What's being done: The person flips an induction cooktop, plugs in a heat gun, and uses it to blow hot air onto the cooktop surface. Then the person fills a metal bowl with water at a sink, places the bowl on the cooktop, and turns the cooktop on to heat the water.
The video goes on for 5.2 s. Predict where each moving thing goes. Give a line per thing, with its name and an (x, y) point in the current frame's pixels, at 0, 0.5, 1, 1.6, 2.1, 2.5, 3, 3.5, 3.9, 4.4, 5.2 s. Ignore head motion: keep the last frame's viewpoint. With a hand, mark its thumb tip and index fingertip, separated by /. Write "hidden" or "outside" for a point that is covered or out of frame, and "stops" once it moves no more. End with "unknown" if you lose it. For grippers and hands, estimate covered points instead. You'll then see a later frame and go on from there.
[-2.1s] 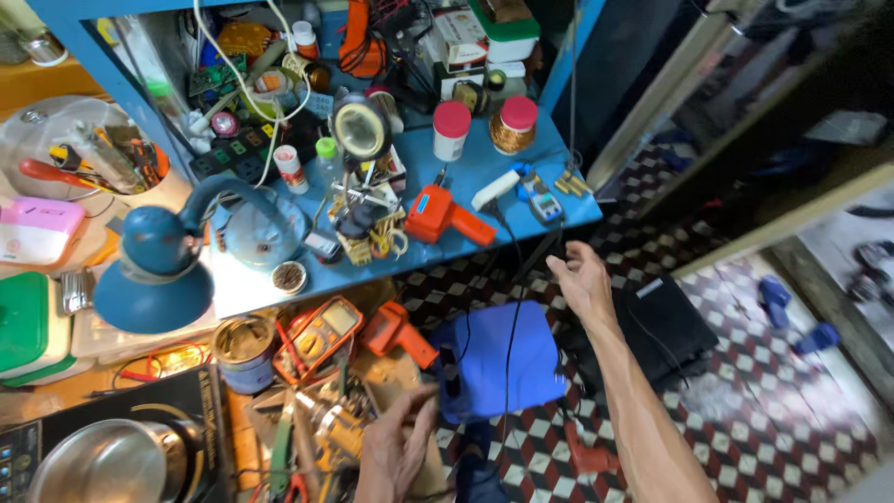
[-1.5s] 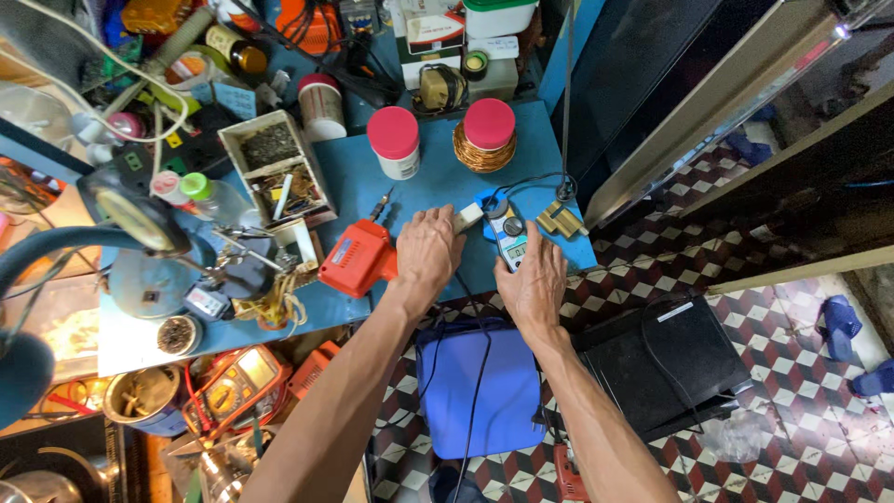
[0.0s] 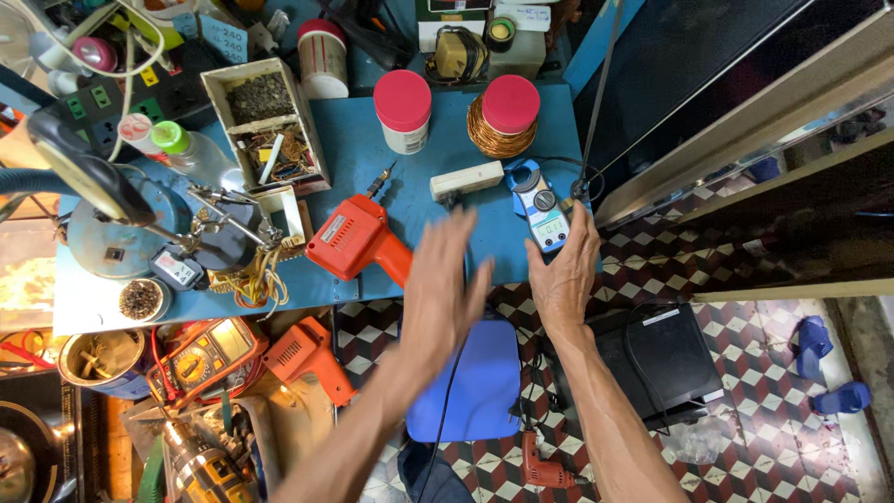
left hand: (485, 269)/(468, 219) (394, 485)/(371, 441) outside outside outside outside/(4, 484) outside outside outside outside (11, 473)/(23, 465)
right hand: (527, 244)/(581, 202) (521, 272)/(588, 237) outside/(225, 467) outside outside outside outside outside outside outside outside

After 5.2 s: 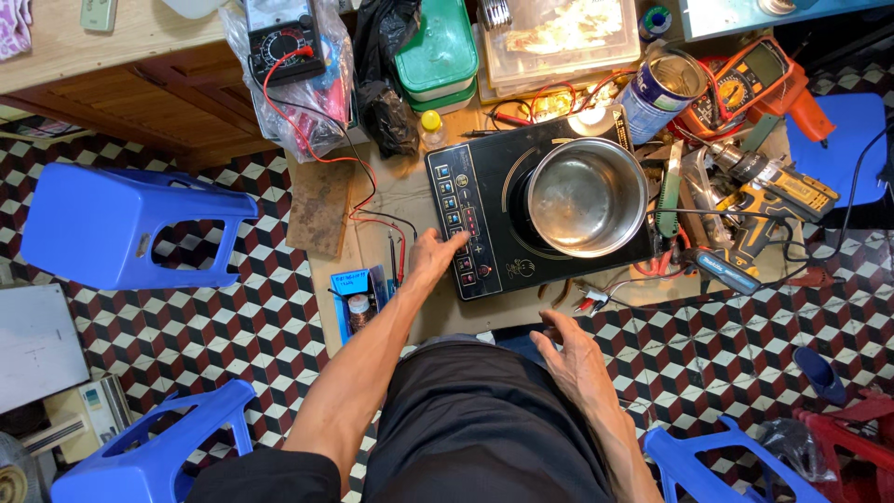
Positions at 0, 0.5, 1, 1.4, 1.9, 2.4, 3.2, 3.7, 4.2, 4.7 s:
left hand: (467, 236)/(448, 241) (444, 197)/(445, 212) (447, 226)/(449, 233) (452, 253)/(450, 252) (459, 266)/(454, 272) (460, 265)/(451, 277) (457, 246)/(445, 258) (462, 201)/(440, 219) stops
right hand: (535, 336)/(544, 312) (533, 341)/(544, 318) (525, 336)/(534, 313) (523, 341)/(534, 317) (522, 346)/(532, 322) (525, 347)/(536, 322) (528, 344)/(538, 320) (497, 334)/(507, 306) stops

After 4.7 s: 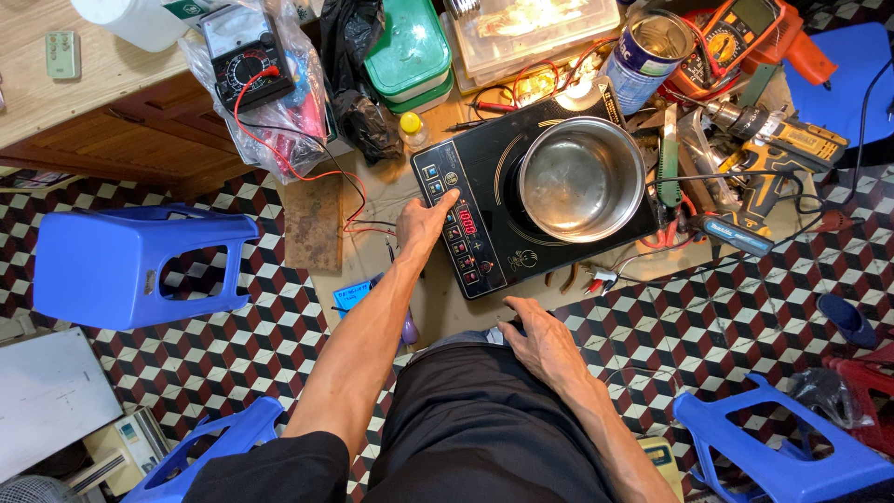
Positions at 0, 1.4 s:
left hand: (456, 194)/(434, 215) (424, 264)/(427, 244)
right hand: (501, 326)/(508, 298) (502, 324)/(505, 278)

